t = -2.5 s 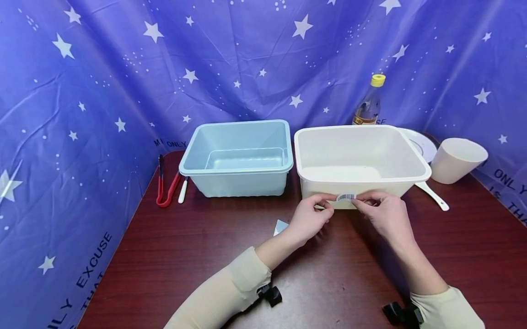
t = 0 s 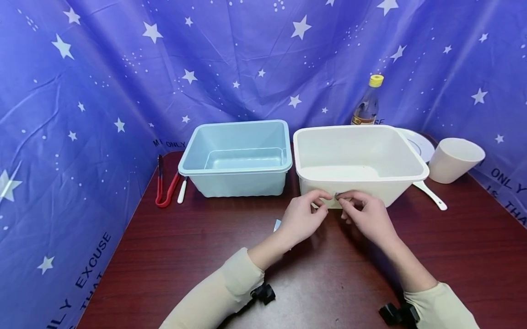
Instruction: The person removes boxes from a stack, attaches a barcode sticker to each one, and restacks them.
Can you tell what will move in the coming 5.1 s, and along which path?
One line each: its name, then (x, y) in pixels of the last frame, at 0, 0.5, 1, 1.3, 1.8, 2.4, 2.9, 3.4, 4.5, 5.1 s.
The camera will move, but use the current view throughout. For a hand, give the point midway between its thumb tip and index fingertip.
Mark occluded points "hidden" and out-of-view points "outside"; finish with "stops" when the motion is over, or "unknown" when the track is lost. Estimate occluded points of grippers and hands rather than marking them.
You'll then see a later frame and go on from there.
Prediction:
white barcode sticker: hidden (281, 241) (281, 241) (281, 241) (283, 241) (286, 241) (286, 239) hidden (280, 218) (284, 216)
light blue sticker backing paper: (278, 225) (278, 225) (278, 225) (278, 225) (279, 233) (285, 236) (280, 229) (275, 213) (274, 206) (278, 208)
left hand: (333, 203) (309, 206) (282, 220) (278, 222) (282, 235) (287, 239) (287, 236) (287, 222) (279, 211) (286, 217)
right hand: (341, 201) (324, 206) (305, 215) (302, 217) (294, 231) (294, 239) (291, 236) (287, 230) (289, 218) (288, 227)

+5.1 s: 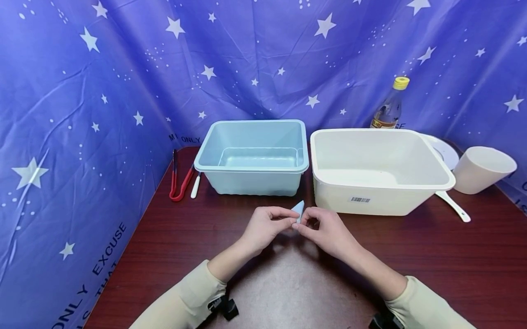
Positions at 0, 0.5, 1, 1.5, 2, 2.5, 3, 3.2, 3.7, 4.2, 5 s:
light blue sticker backing paper: (298, 211) (300, 212) (300, 212) (301, 212) (298, 214) (298, 212) (292, 212) (289, 212) (281, 212) (292, 231) (292, 231)
left hand: (301, 219) (302, 220) (302, 220) (304, 220) (303, 221) (301, 220) (289, 210) (285, 208) (278, 205) (285, 215) (303, 225)
right hand: (303, 229) (305, 230) (308, 230) (311, 230) (309, 230) (308, 230) (310, 230) (311, 230) (317, 224) (316, 224) (309, 226)

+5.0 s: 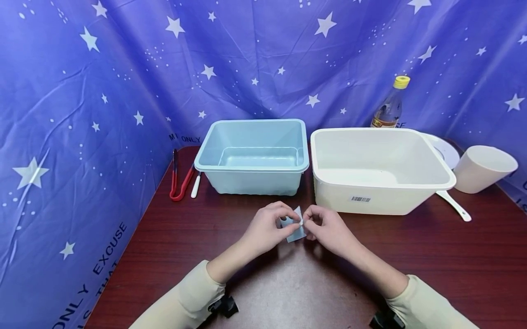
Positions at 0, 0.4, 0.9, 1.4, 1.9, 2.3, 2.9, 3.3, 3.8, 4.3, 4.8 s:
white barcode sticker: (299, 217) (299, 216) (299, 212) (298, 214) (294, 210) (286, 206) (271, 200) (265, 195) (258, 191) (255, 187) (257, 184)
left hand: (303, 225) (302, 224) (299, 218) (295, 213) (291, 208) (281, 204) (266, 200) (262, 198) (257, 193) (254, 190) (254, 188)
right hand: (310, 225) (303, 225) (301, 222) (310, 212) (307, 212) (298, 208) (284, 204) (277, 201) (270, 198) (266, 195) (268, 192)

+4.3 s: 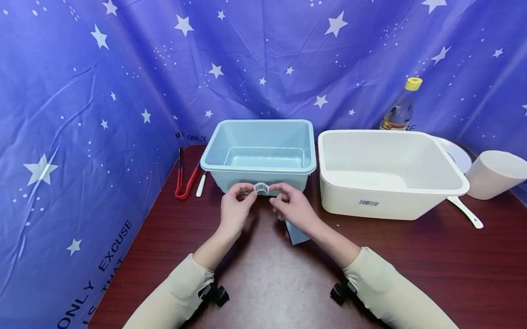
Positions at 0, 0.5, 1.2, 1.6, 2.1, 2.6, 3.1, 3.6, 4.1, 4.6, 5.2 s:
left hand: (260, 191) (260, 189) (260, 188) (261, 188) (261, 188) (262, 189) (259, 186) (279, 191) (308, 189) (325, 183) (334, 175)
right hand: (272, 196) (274, 193) (275, 192) (277, 191) (278, 192) (277, 192) (285, 189) (295, 206) (321, 208) (378, 175) (481, 138)

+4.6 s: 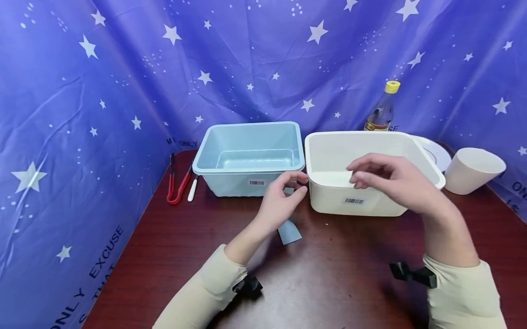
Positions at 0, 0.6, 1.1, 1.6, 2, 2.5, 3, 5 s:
white plastic box: (372, 172) (372, 172) (371, 171) (374, 173) (376, 175) (376, 176) (374, 175) (383, 136)
white barcode sticker: (354, 201) (354, 201) (352, 198) (358, 203) (359, 205) (361, 208) (360, 207) (347, 188)
left hand: (310, 183) (318, 175) (319, 170) (322, 175) (323, 176) (328, 180) (324, 177) (302, 149)
right hand: (358, 173) (451, 136) (432, 151) (432, 156) (433, 163) (431, 178) (431, 174) (463, 147)

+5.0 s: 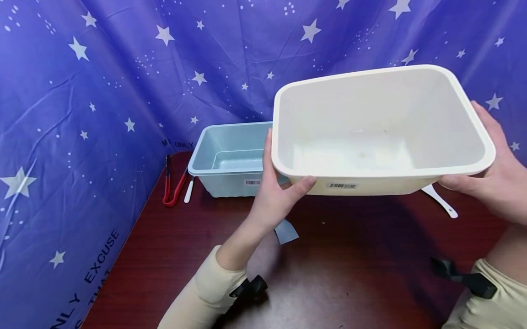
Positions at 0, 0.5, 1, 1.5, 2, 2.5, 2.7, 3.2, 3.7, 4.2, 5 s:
white plastic box: (377, 133) (347, 123) (317, 122) (296, 124) (285, 125) (275, 124) (270, 124) (264, 121) (257, 119) (246, 119) (243, 118)
white barcode sticker: (343, 186) (314, 174) (291, 166) (275, 164) (266, 163) (257, 160) (252, 160) (247, 159) (241, 157) (232, 157) (229, 156)
left hand: (295, 148) (267, 136) (248, 129) (233, 126) (225, 126) (216, 125) (212, 125) (206, 124) (199, 122) (190, 123) (189, 124)
right hand: (455, 144) (419, 135) (385, 126) (357, 125) (345, 123) (334, 121) (329, 121) (324, 118) (318, 117) (308, 116) (304, 115)

